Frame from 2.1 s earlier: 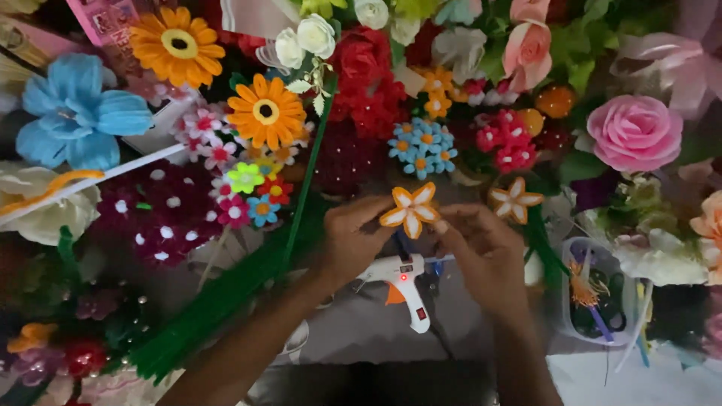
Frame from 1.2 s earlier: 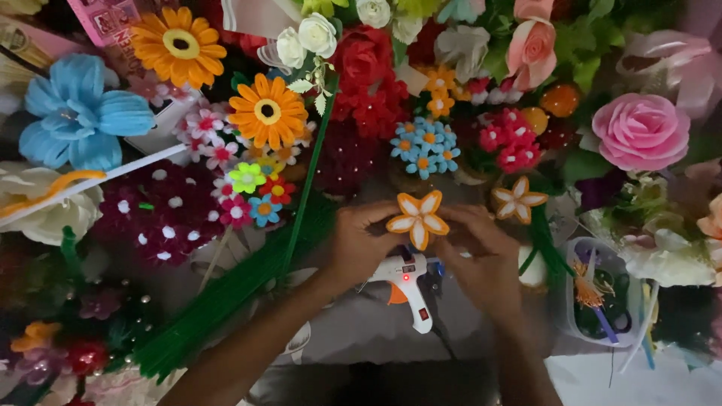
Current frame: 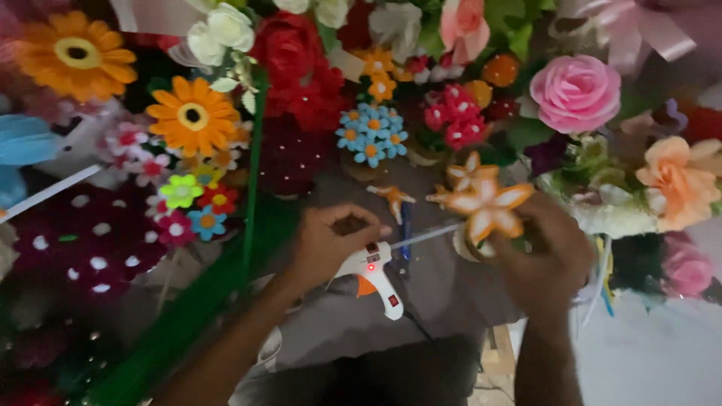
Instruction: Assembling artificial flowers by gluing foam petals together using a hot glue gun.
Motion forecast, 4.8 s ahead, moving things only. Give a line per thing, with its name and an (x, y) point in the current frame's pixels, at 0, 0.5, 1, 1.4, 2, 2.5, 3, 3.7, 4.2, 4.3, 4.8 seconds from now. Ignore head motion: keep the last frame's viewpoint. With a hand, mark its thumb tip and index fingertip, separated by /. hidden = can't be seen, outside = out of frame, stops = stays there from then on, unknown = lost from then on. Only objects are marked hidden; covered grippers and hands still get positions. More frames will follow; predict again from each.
orange and white five-petal flower: (490, 205) (550, 220) (538, 231) stops
left hand: (387, 230)/(379, 230) (370, 213)/(383, 211) (371, 214)/(371, 213) (368, 216)/(365, 216) (378, 226)/(384, 209) (363, 209)/(373, 207) (368, 215)/(376, 210) (356, 205)/(366, 196) (354, 201)/(362, 192) (358, 202)/(362, 191) (352, 198)/(358, 190)
right hand: (497, 220)/(505, 204) (546, 238)/(555, 241) (536, 231)/(561, 243) (604, 240)/(590, 253) (403, 218)/(393, 218) (393, 217)/(394, 208) (372, 222)/(398, 206) (363, 206)/(375, 190) (377, 206)/(379, 197) (373, 205)/(369, 195) (400, 193)/(404, 196)

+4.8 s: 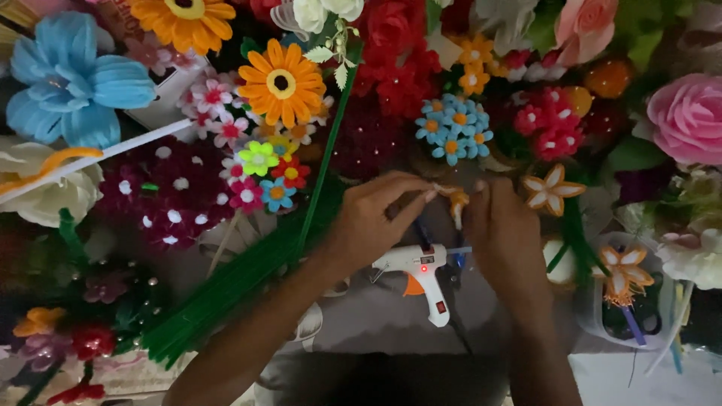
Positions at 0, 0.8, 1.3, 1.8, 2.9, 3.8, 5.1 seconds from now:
orange and white petal: (444, 189) (450, 196) (454, 200) (452, 203) (423, 191) (429, 196) (429, 194)
left hand: (427, 195)/(435, 187) (436, 191)/(419, 207) (433, 198)/(444, 204) (435, 212)/(443, 204) (424, 185)/(419, 206) (430, 191)/(429, 201) (424, 190)/(428, 197)
right hand: (471, 197)/(475, 200) (454, 211)/(450, 202) (465, 194)/(462, 194) (475, 192)/(465, 190) (428, 210)/(427, 206) (431, 214)/(437, 210) (424, 212)/(429, 210)

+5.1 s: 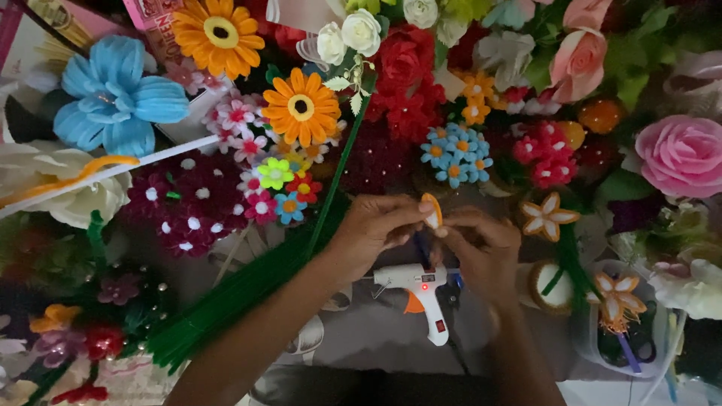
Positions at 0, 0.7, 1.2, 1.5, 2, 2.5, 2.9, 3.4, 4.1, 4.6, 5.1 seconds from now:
white hot glue gun: (424, 290) (424, 290) (424, 290) (423, 288) (459, 300) (515, 237) (489, 234) (488, 233) (486, 232) stops
orange and white petal: (431, 211) (445, 204) (423, 183) (423, 183) (401, 162) (412, 171) stops
left hand: (427, 208)/(430, 214) (443, 221)/(444, 210) (420, 198)/(424, 194) (419, 198)/(429, 193) (398, 182)/(406, 176) (408, 188)/(415, 183) (409, 187)/(416, 185) (409, 186)/(417, 183) (408, 187)/(417, 182) (408, 187)/(415, 180) (405, 184)/(412, 176)
right hand: (426, 228)/(431, 226) (436, 224)/(439, 222) (424, 304)/(442, 297) (419, 304)/(443, 320) (448, 311)/(478, 315) (495, 239)/(480, 239) (475, 237)/(474, 258) (475, 234)/(468, 252) (473, 234)/(467, 258) (471, 238)/(467, 254) (471, 241)/(469, 256)

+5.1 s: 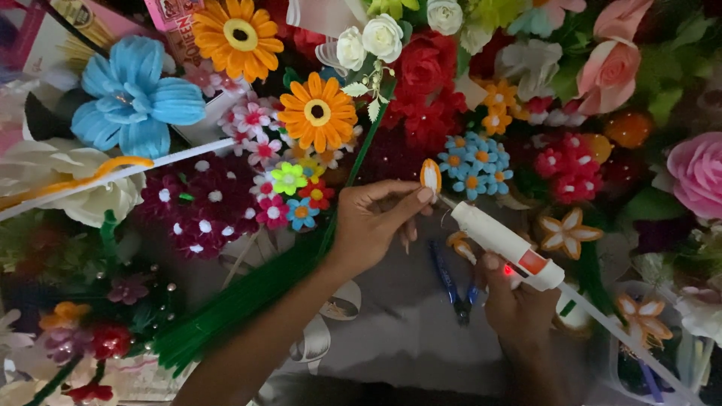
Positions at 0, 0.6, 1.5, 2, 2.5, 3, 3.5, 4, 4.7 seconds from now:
white hot glue gun: (507, 255) (502, 255) (449, 288) (434, 288) (428, 286) (431, 292) stops
orange and white petal: (430, 179) (428, 177) (421, 171) (425, 176) (430, 180) (431, 182) (440, 191) (427, 176) (433, 185)
orange and white petal: (457, 237) (457, 237) (457, 237) (457, 237) (457, 237) (457, 237) (465, 231) (446, 197) (453, 208)
left hand: (425, 197)/(432, 188) (421, 195)/(429, 188) (414, 190)/(424, 184) (419, 195)/(428, 187) (427, 200)/(433, 191) (430, 197)/(431, 193) (439, 204)/(440, 202) (430, 192)/(433, 188) (435, 197)/(438, 200)
right hand: (490, 258)/(487, 272) (485, 261)/(491, 263) (434, 297)/(449, 329) (419, 291)/(452, 332) (414, 290)/(443, 341) (473, 240)/(486, 248) (467, 237)/(480, 236) (457, 211)/(461, 203) (439, 223)/(446, 209)

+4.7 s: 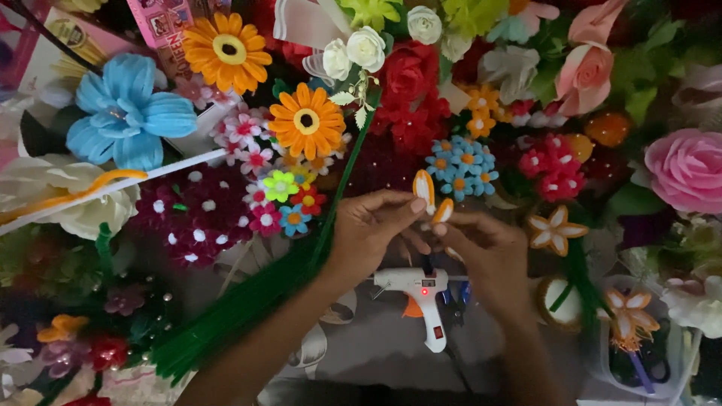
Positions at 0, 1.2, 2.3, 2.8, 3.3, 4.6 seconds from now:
orange and white petal: (423, 191) (434, 199) (432, 206) (433, 203) (430, 204) (438, 209)
orange and white petal: (443, 212) (460, 204) (456, 205) (456, 205) (454, 205) (458, 217)
left hand: (425, 203)/(428, 205) (436, 215)/(435, 211) (448, 226)/(448, 220) (441, 224)/(443, 217) stops
right hand: (430, 228)/(438, 214) (454, 214)/(454, 213) (455, 216)/(455, 215) (452, 214)/(454, 215) (446, 213)/(448, 214) (467, 207)/(455, 216)

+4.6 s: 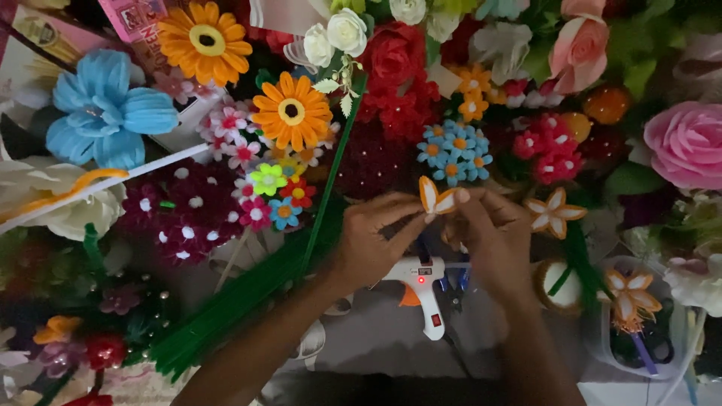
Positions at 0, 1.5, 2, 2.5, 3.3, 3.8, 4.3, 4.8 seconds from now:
orange and white petal: (428, 195) (443, 212) (446, 221) (446, 221) (428, 199) (417, 190) (423, 197) (422, 194)
orange and white petal: (447, 202) (460, 225) (464, 233) (462, 233) (449, 202) (442, 193) stops
left hand: (429, 207)/(435, 205) (441, 224)/(449, 218) (440, 231)/(451, 229) (440, 233)/(452, 228) (436, 208)/(439, 211) (431, 211)/(429, 200) (442, 215)/(443, 207) (434, 212)/(435, 217)
right hand: (459, 193)/(448, 202) (463, 192)/(456, 206) (447, 203)/(450, 224) (448, 202)/(450, 223) (452, 199)/(446, 211) (438, 208)/(437, 207) (444, 203)/(444, 204) (443, 206)/(447, 204)

